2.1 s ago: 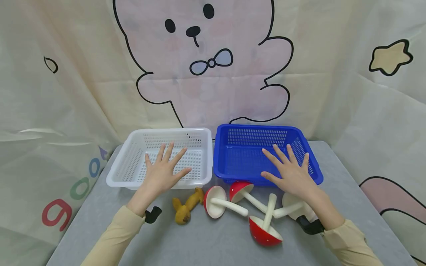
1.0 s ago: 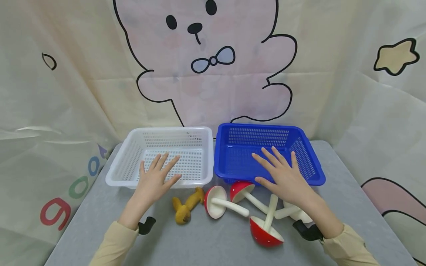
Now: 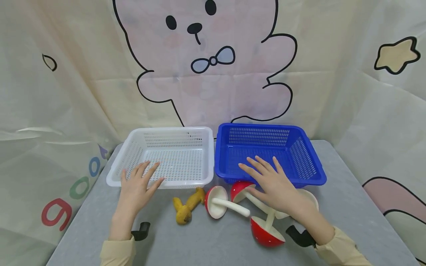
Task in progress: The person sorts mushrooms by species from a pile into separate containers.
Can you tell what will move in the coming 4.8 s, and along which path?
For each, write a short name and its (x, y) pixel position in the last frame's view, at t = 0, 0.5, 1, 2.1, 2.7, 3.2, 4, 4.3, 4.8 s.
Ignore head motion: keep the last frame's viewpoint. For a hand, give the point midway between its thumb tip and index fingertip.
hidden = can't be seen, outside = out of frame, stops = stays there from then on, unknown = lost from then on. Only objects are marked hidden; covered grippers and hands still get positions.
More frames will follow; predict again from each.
small red-capped toy mushroom with white stem: (221, 202) (221, 202) (221, 202) (217, 203) (216, 202) (217, 205) (215, 193) (212, 186) (204, 172)
left hand: (162, 173) (152, 174) (145, 176) (143, 182) (143, 184) stops
right hand: (245, 179) (235, 192) (230, 205) (222, 209) (224, 209) (229, 212) (225, 204) (221, 196) (214, 182)

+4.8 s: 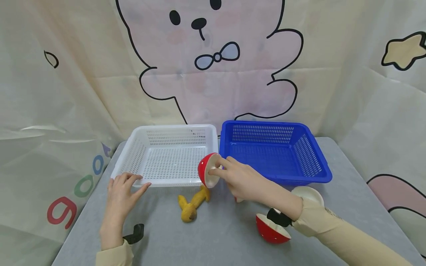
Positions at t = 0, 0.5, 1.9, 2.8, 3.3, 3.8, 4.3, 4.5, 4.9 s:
small red-capped toy mushroom with white stem: (210, 171) (197, 157) (187, 158) (187, 170) stops
right hand: (221, 180) (207, 164) (194, 163) (196, 162) (204, 164) (217, 169) (231, 177) (240, 180) (259, 186)

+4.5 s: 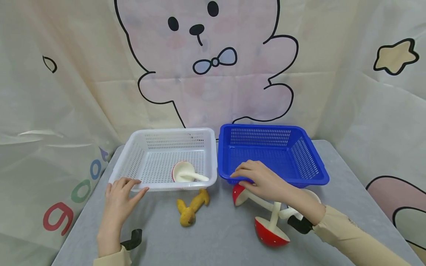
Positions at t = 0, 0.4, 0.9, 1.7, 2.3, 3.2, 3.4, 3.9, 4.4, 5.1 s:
red-capped toy mushroom with white stem: (309, 201) (309, 201) (309, 201) (309, 201) (301, 205) (302, 204) (303, 203) (303, 199) (297, 195) (281, 192)
right hand: (238, 183) (257, 189) (275, 197) (292, 209) (295, 212) (304, 207) (306, 202) (307, 197) (304, 191) (286, 186)

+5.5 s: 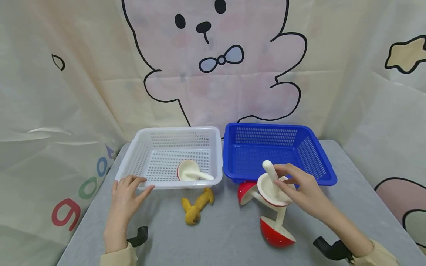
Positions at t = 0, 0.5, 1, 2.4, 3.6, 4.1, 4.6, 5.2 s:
red-capped toy mushroom with white stem: (274, 185) (250, 174) (226, 163) (201, 153) stops
right hand: (276, 177) (250, 164) (224, 152) (196, 142) (202, 144) (210, 149) (217, 155) (230, 171)

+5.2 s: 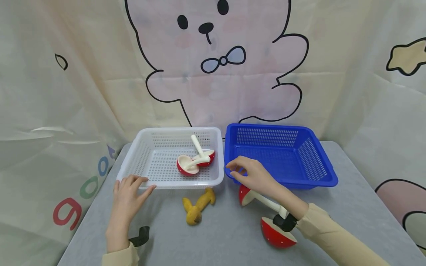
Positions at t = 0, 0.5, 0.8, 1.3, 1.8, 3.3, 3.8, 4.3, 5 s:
red-capped toy mushroom with white stem: (278, 231) (278, 231) (278, 231) (278, 231) (278, 231) (279, 226) (275, 221) (266, 212) (242, 193)
right hand: (232, 172) (245, 183) (254, 191) (265, 202) (275, 214) (281, 228) (278, 223) (269, 215) (247, 196)

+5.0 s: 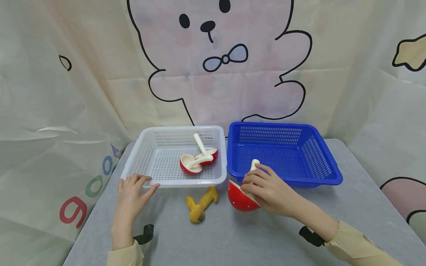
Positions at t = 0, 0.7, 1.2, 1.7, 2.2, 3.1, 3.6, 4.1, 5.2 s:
red-capped toy mushroom with white stem: (245, 192) (215, 176) (192, 165) (176, 162) (171, 165) (170, 170) (167, 172) stops
right hand: (249, 194) (219, 175) (197, 164) (181, 162) (178, 164) (181, 165) (194, 164) (207, 166) (244, 186)

